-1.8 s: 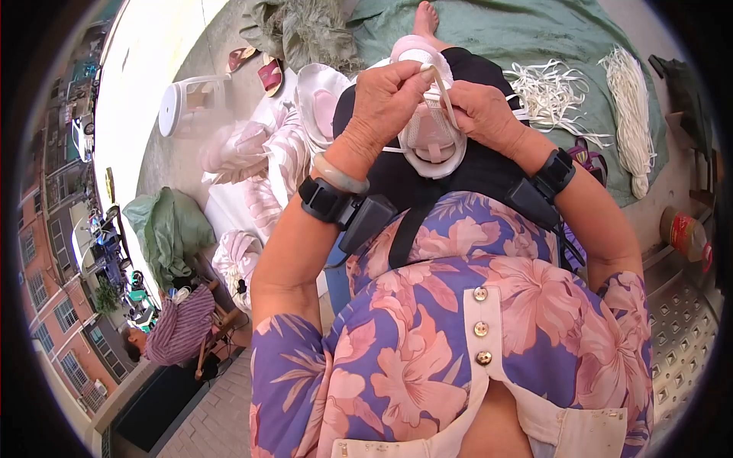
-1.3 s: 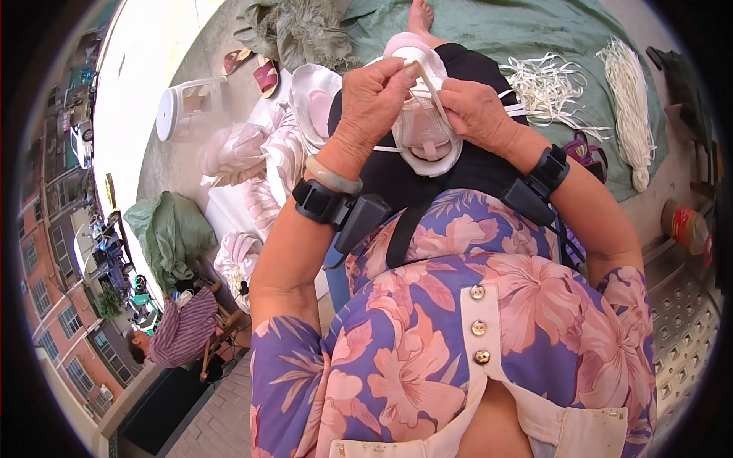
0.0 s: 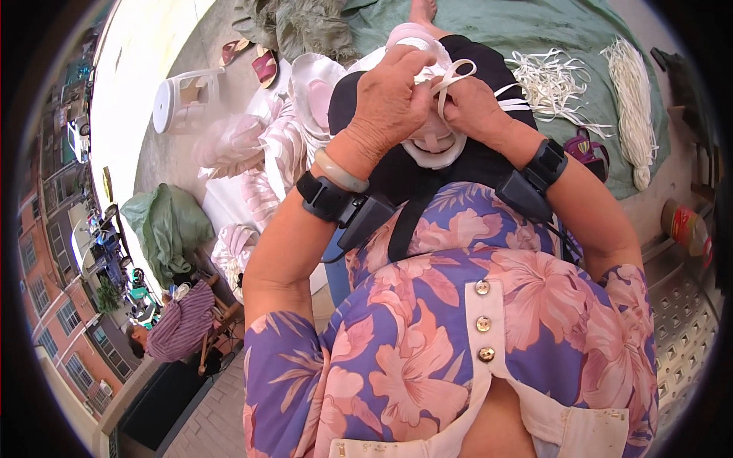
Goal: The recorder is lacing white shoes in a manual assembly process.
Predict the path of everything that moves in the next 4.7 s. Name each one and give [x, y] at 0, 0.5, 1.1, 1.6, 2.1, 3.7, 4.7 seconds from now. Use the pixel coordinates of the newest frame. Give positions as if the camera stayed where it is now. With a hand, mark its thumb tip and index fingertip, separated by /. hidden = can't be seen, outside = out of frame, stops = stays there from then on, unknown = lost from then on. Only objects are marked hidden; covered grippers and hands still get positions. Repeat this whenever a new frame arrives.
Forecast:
white and pink shoe upper: [431, 114] [425, 100] stops
white shoelace: [444, 82] [439, 88] [437, 91] [418, 103] [431, 98] [435, 97] [427, 99]
left hand: [424, 76]/[430, 67] [415, 111]/[412, 106] [418, 102]/[413, 107] [221, 184]/[224, 183] [396, 126]/[394, 107] [409, 111]/[410, 94] [242, 135]/[243, 141]
right hand: [439, 101]/[437, 98] [439, 98]/[440, 92] [441, 103]/[436, 89] [506, 61]/[480, 68] [545, 116]/[548, 111] [499, 110]/[494, 101] unknown

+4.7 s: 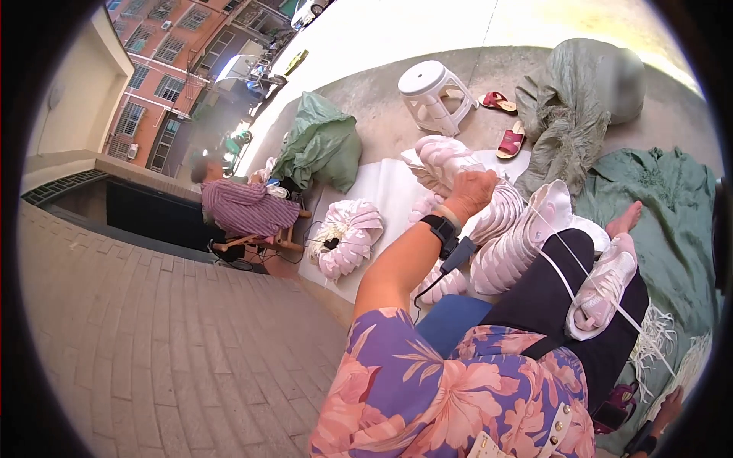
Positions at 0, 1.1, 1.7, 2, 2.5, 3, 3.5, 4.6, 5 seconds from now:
white shoelace: [602, 289] [610, 284] [608, 286] [608, 286] [607, 281] [608, 277] [607, 276] [601, 268] [600, 265]
left hand: [496, 184]/[490, 186] [599, 308]/[593, 306] [599, 309]/[593, 307] [598, 279]/[593, 286] [597, 268]/[593, 274] [593, 264]/[590, 269] [590, 272]/[591, 269] [590, 286]/[587, 280] [587, 285]/[585, 280]

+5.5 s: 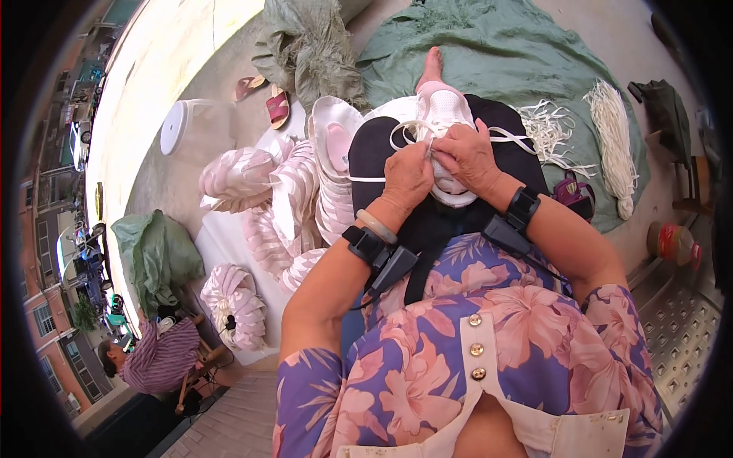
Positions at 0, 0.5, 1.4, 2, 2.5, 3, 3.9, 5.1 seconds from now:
white shoelace: [429, 129] [448, 145] [447, 146] [449, 147] [447, 146] [450, 143] [451, 135] [452, 142]
left hand: [427, 158]/[429, 148] [426, 164]/[426, 152] [412, 145]/[416, 140] [422, 143]/[425, 133] [419, 147]/[416, 145] [420, 137]/[419, 131] [457, 154]/[455, 151] [430, 170]/[418, 160]
right hand: [438, 154]/[438, 152] [533, 175]/[537, 174] [503, 175]/[503, 169] [498, 190]/[504, 177] [476, 180]/[483, 151] [464, 172]/[472, 134] [467, 168]/[468, 147] [481, 140]/[481, 128]

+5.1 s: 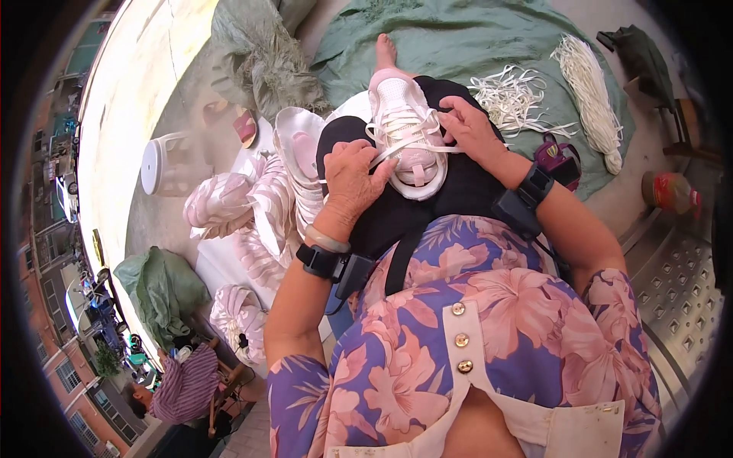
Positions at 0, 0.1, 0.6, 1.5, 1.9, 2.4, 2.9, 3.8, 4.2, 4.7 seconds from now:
left hand: [390, 167]/[377, 159] [389, 167]/[377, 162] [390, 168]/[378, 165] [374, 170]/[369, 171] [472, 227]/[467, 222] [387, 222]/[388, 219] [307, 202]/[303, 203] [302, 195]/[302, 207] [403, 166]/[404, 179] [425, 156]/[423, 157]
right hand: [438, 125]/[438, 111] [437, 115]/[433, 111] [431, 162]/[438, 106] [463, 143]/[456, 116] [430, 146]/[424, 136] [401, 120]/[394, 112] [515, 141]/[519, 141] [507, 134]/[512, 142] [447, 141]/[452, 150] [438, 130]/[435, 131]

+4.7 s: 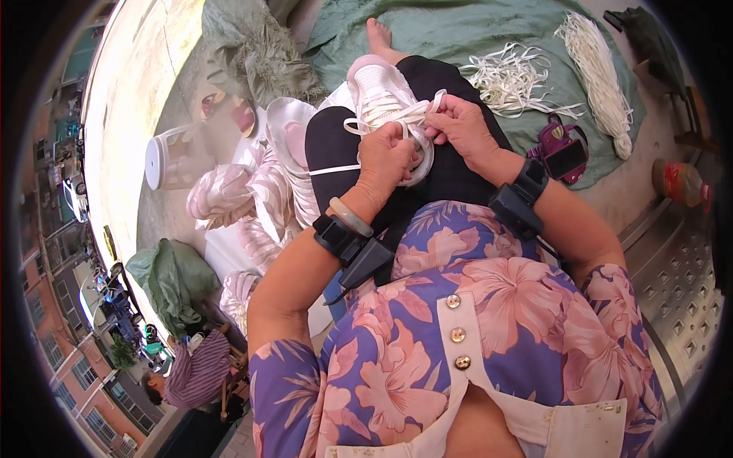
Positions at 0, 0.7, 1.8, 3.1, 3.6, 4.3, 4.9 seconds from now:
white and pink shoe upper: [389, 114] [386, 116] [390, 120] [374, 127] [378, 122] [382, 118] [390, 108]
white shoelace: [397, 114] [394, 113] [378, 122] [364, 136] [364, 126] [379, 117] [389, 113]
left hand: [413, 142]/[412, 142] [414, 134]/[419, 136] [263, 150]/[273, 151] [304, 136]/[308, 136] [370, 141]/[368, 143] [364, 128]/[362, 128] [375, 132]/[368, 132]
right hand: [426, 114]/[425, 114] [413, 126]/[416, 125] [424, 114]/[425, 111] [409, 157]/[405, 152] [402, 137]/[389, 119] [395, 138]/[398, 146] [394, 142]/[386, 143]

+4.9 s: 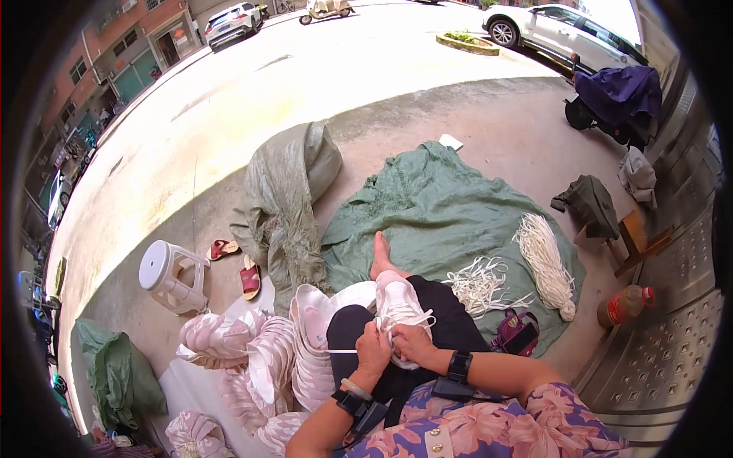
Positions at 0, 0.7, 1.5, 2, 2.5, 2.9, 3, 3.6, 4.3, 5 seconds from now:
white and pink shoe upper: [313, 317] [313, 317] [313, 317] [313, 317] [312, 318] [284, 326] [304, 336] [346, 338] [395, 323] [396, 324]
left hand: [384, 330]/[378, 329] [353, 319]/[355, 317] [328, 341]/[329, 342] [299, 331]/[289, 319] [301, 333]/[293, 332] [252, 343]/[251, 347] [259, 350]/[259, 353] [326, 346]/[311, 333] [425, 365]/[431, 353] [359, 320]/[361, 310]
right hand: [396, 339]/[390, 339] [403, 332]/[406, 334] [521, 409]/[512, 423] [470, 407]/[459, 415] [471, 392]/[459, 397] [440, 343]/[443, 340] [436, 338]/[445, 333] [417, 321]/[427, 318] [429, 312]/[426, 314] [422, 345]/[423, 309]

